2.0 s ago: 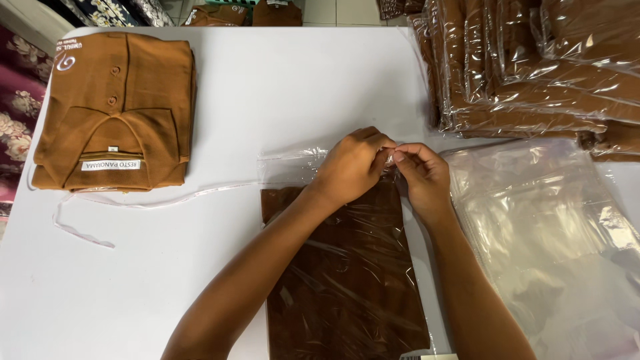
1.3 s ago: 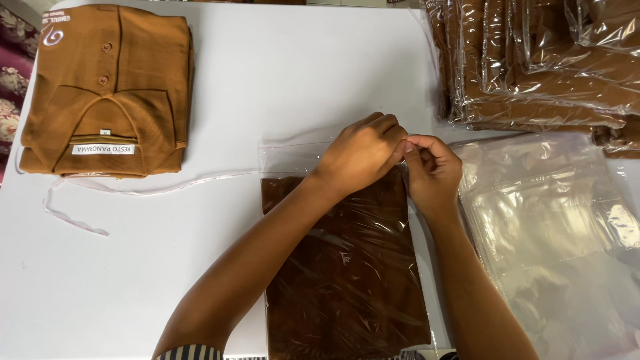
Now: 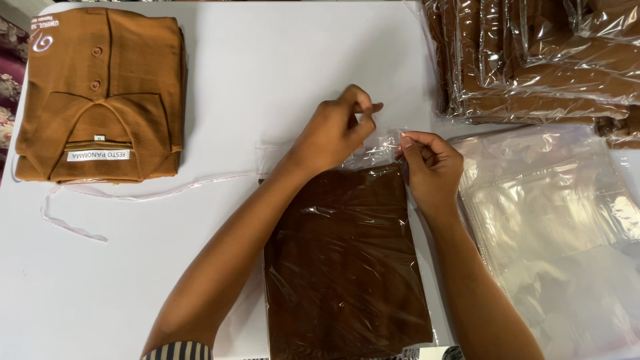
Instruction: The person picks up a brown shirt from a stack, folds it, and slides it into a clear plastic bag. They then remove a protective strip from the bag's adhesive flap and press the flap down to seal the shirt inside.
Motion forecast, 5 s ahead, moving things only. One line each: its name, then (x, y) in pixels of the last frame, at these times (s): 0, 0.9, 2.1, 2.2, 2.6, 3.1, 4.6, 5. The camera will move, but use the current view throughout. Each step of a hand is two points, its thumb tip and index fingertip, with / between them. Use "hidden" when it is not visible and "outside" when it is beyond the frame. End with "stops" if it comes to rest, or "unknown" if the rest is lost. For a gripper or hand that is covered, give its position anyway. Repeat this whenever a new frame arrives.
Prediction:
thin protective plastic strip: hidden hidden hidden hidden (295, 143) (251, 148) (203, 202) (203, 202)
left hand: (369, 118)/(369, 116) (365, 136)/(363, 148) (292, 143)/(287, 146) (288, 138)/(281, 142) (295, 123)/(293, 137) (220, 129)/(219, 133) (165, 203)/(166, 212) (240, 140)/(242, 140)

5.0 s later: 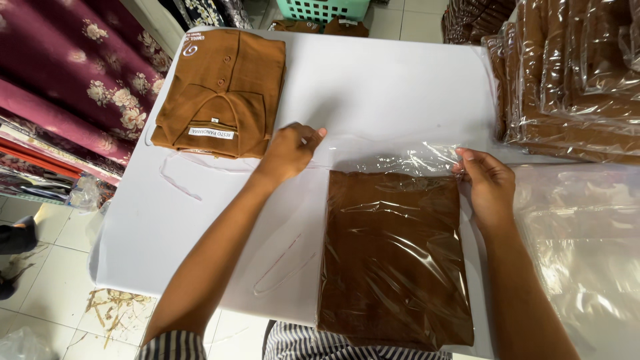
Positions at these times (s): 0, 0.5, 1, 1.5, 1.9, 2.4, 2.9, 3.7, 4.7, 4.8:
brown polo shirt packed in clear bag: (395, 252) (396, 253) (394, 253) (392, 265) (392, 265) (389, 263) (387, 260) (390, 265) (390, 278) (389, 270)
left hand: (321, 137)/(321, 138) (331, 139)/(332, 139) (328, 157)/(329, 163) (321, 191)/(326, 197) (325, 209)/(323, 206) (383, 252)/(375, 199) (384, 252)/(374, 199) (336, 233)/(315, 208) (316, 304)/(314, 300) (309, 296)/(312, 290)
right hand: (467, 152)/(461, 149) (471, 149)/(466, 149) (478, 171)/(472, 171) (473, 200)/(466, 199) (468, 219)/(452, 202) (392, 239)/(399, 195) (389, 239)/(396, 197) (435, 243)/(455, 225) (459, 301)/(474, 293) (460, 301)/(462, 296)

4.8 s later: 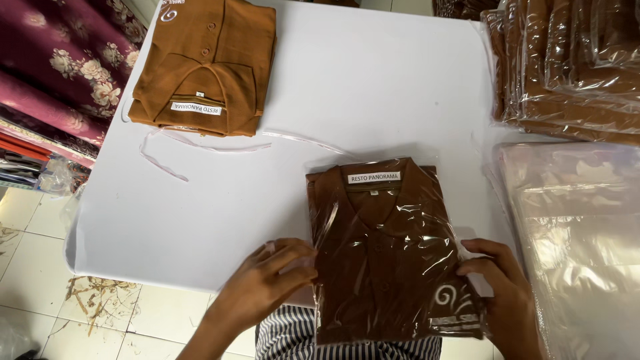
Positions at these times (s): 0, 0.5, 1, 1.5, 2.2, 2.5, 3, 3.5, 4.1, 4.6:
brown polo shirt packed in clear bag: (390, 250) (384, 249) (419, 222) (422, 134) (432, 86) stops
folded brown polo shirt: (206, 64) (206, 64) (206, 64) (206, 64) (206, 64) (206, 64) (206, 64) (209, 70) (215, 64) (185, 33)
thin protective plastic strip: (305, 139) (307, 142) (288, 182) (228, 231) (165, 252) (165, 252) (165, 252) hidden hidden hidden
left hand: (309, 279)/(312, 272) (316, 174)/(324, 149) (315, 251)/(292, 185) (218, 260)/(222, 232) (334, 194)/(335, 161) (427, 117)/(422, 90) (345, 91)/(344, 69) (169, 73)/(133, 72) (150, 64)/(144, 70) (89, 50)/(107, 56)
right hand: (457, 279)/(460, 274) (368, 348)/(364, 285) (389, 304)/(393, 244) (398, 194)/(400, 149) (410, 133)/(412, 97) (436, 118)/(436, 92) (436, 118)/(438, 96) (272, 67)/(277, 47) (208, 22)/outside outside

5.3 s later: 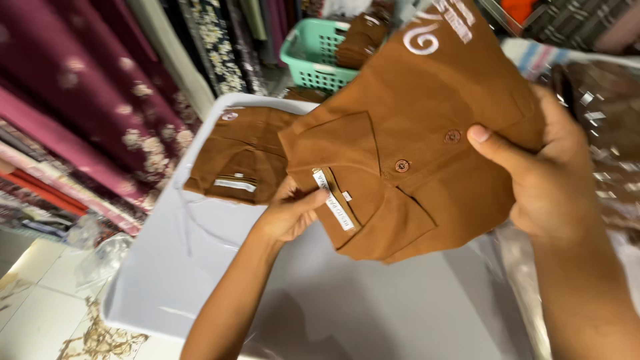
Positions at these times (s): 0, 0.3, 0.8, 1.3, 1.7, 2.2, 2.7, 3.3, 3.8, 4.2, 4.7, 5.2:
folded brown polo shirt: (420, 150) (402, 281) (367, 285) (367, 289) (369, 289) (401, 293) stops
clear plastic bag: (587, 301) (587, 301) (587, 301) (587, 301) outside outside outside outside (383, 213) (368, 235) (365, 238) (362, 226)
left hand: (312, 191)/(329, 163) (359, 240)/(359, 227) (352, 245)/(355, 235) (356, 246)/(356, 239) (356, 247)/(355, 236) (467, 295)/(468, 247) outside (463, 288)/(483, 314) (334, 191)/(333, 174) (318, 183)/(313, 176) (322, 191)/(298, 174) (399, 244)/(402, 238)
right hand: (474, 132)/(495, 87) (477, 317)/(498, 295) outside outside outside outside outside outside (509, 232)/(502, 215) (475, 231)/(465, 219) (444, 250)/(441, 241) (416, 263)/(418, 245)

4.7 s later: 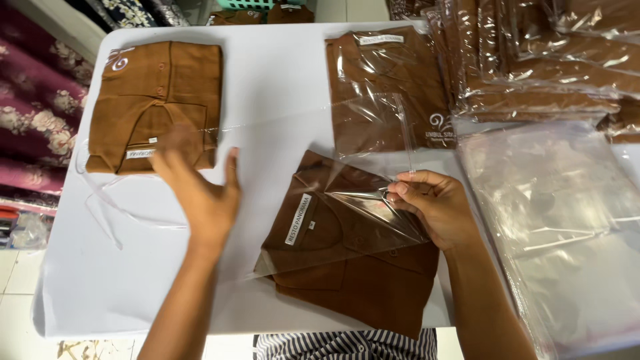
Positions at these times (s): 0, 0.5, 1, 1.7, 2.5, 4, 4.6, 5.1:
clear plastic bag: (315, 190) (305, 180) (302, 163) (297, 170) (269, 175) (272, 166) (275, 182) (307, 188)
left hand: (243, 150)/(207, 135) (342, 197)/(343, 191) (315, 200)/(329, 190) (291, 213)/(298, 209) (298, 231)/(296, 200) (288, 150)/(256, 98) (292, 151)/(281, 118) (318, 164)/(316, 151)
right hand: (400, 187)/(397, 176) (369, 209)/(371, 188) (369, 210)/(353, 204) (386, 188)/(422, 127) (330, 244)/(319, 221) (292, 290)/(277, 280) (303, 291)/(297, 284) (344, 211)/(338, 214)

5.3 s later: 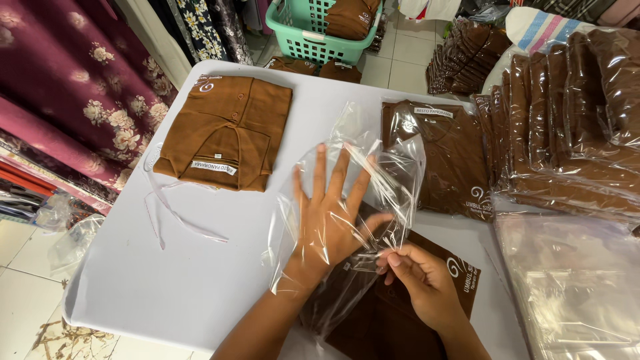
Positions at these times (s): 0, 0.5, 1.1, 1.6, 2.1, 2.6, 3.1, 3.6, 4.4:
clear plastic bag: (345, 220) (379, 240) (406, 228) (391, 230) (384, 235) (399, 237) (416, 247) (386, 253) (228, 211)
left hand: (394, 216)/(373, 162) (427, 296)/(439, 224) (471, 250)/(469, 203) (451, 249)/(445, 177) (445, 260)/(460, 201) (448, 260)/(432, 197) outside/(438, 306) (298, 244)/(304, 247) (205, 273)/(210, 260)
right hand: (393, 258)/(378, 256) (492, 212)/(480, 205) (524, 227)/(500, 216) (486, 223)/(472, 201) (468, 211)/(461, 206) (492, 214)/(486, 208) (506, 211)/(502, 206) (522, 241)/(486, 193) (460, 290)/(484, 259)

